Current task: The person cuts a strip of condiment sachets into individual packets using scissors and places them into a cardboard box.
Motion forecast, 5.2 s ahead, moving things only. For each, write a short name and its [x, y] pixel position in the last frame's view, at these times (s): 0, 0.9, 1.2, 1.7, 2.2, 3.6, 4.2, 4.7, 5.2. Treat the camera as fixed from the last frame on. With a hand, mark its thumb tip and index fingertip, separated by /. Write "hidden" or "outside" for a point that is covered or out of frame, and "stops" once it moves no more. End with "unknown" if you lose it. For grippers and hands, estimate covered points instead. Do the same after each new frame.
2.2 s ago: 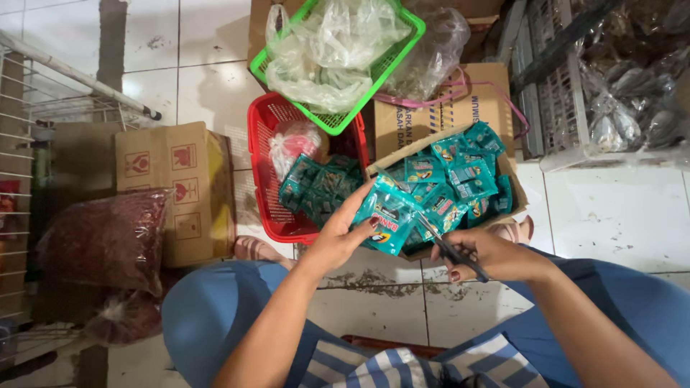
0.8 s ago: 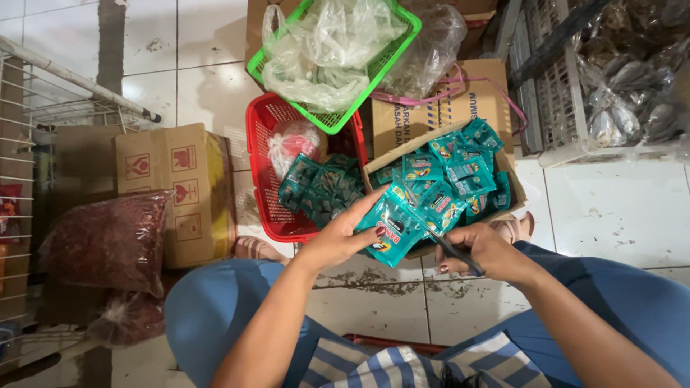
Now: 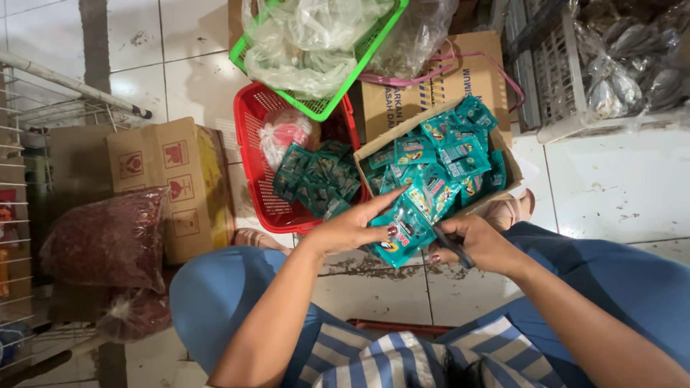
black-handled scissors: [445, 240] [461, 193] [484, 168] [446, 242] [447, 241] [438, 208] [469, 189] [445, 237] [449, 237]
strip of teal condiment sachets: [400, 231] [410, 213] [415, 205] [393, 199] [399, 204] [403, 218] [388, 192] [393, 195] [400, 200]
left hand: [391, 237]/[407, 188] [402, 217]/[401, 197] [395, 217]/[401, 188] [384, 208]/[383, 174] [390, 215]/[388, 179] [415, 213]/[401, 203] [381, 210]/[377, 170] [386, 215]/[379, 169] [391, 219]/[390, 172]
right hand: [433, 261]/[429, 247] [440, 210]/[443, 201] [461, 188]/[463, 182] [443, 276]/[434, 251] [443, 270]/[443, 256] [420, 233]/[421, 215] [450, 209]/[450, 192] [437, 270]/[426, 239] [445, 265]/[437, 244]

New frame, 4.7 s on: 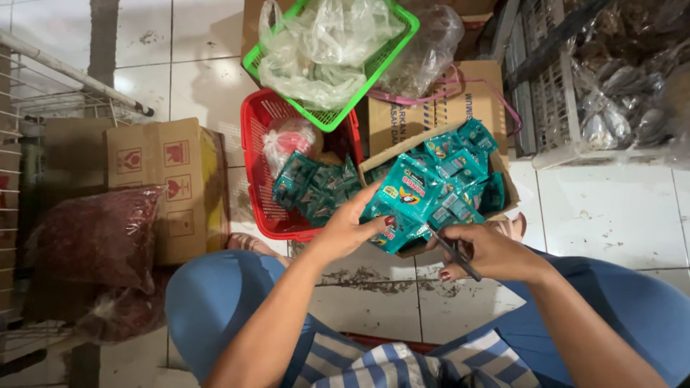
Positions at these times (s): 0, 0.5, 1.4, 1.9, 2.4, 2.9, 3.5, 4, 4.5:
black-handled scissors: [450, 249] [453, 250] [448, 252] [447, 251] [445, 250] [442, 220] [469, 229] [447, 248] [449, 251]
strip of teal condiment sachets: [401, 205] [407, 210] [413, 222] [410, 230] [409, 241] [411, 230] [397, 197] [404, 199] [412, 208]
left hand: [393, 224]/[389, 179] [398, 228]/[399, 182] [408, 228]/[411, 187] [407, 227]/[409, 187] [412, 236]/[416, 195] [415, 229]/[418, 198] [384, 206]/[387, 180] [390, 208]/[392, 181] [397, 225]/[396, 189]
right hand: [441, 280]/[430, 250] [448, 277]/[441, 256] [432, 273]/[442, 259] [433, 272]/[434, 260] [434, 272]/[439, 259] [431, 238]/[434, 237] [457, 252]/[450, 232] [438, 278]/[435, 256] [437, 276]/[443, 262]

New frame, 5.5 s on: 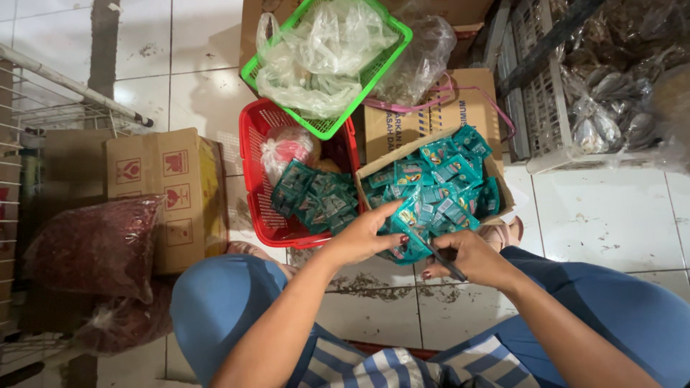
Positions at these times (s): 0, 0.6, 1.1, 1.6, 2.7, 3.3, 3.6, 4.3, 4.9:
black-handled scissors: [440, 257] [435, 234] [480, 190] [442, 251] [449, 250] [441, 256] [437, 256] [438, 243] [461, 218]
strip of teal condiment sachets: [408, 234] [406, 233] [400, 210] [393, 204] [398, 210] [407, 225] [404, 237] [405, 234] [391, 206]
left hand: [405, 241]/[406, 201] [413, 237]/[412, 206] [387, 227]/[392, 194] [383, 223]/[380, 180] [390, 227]/[387, 181] [401, 238]/[400, 190] [404, 245]/[406, 197] [411, 241]/[414, 198] [389, 215]/[385, 185]
right hand: [426, 277]/[439, 265] [423, 253]/[432, 251] [462, 210]/[460, 204] [435, 283]/[429, 256] [442, 276]/[437, 257] [429, 279]/[428, 261] [426, 280]/[439, 264] [421, 260]/[442, 259] [445, 242]/[446, 226]

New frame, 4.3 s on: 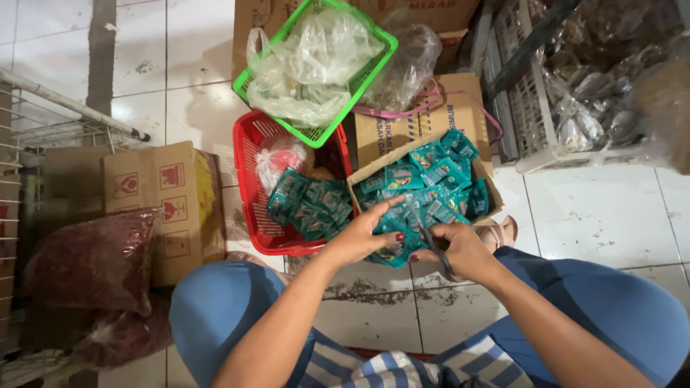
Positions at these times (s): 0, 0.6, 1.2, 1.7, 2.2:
black-handled scissors: [430, 242] [451, 217] [430, 254] stops
strip of teal condiment sachets: [397, 235] [382, 207] [384, 212] [390, 225] [399, 231]
left hand: [403, 241]/[405, 198] [380, 217]/[375, 187] [380, 222]/[379, 193] [385, 244]/[385, 197] [396, 248]/[402, 205]
right hand: [414, 259]/[435, 258] [436, 241]/[437, 225] [424, 283]/[418, 260] [422, 282]/[423, 264] [418, 281]/[431, 262]

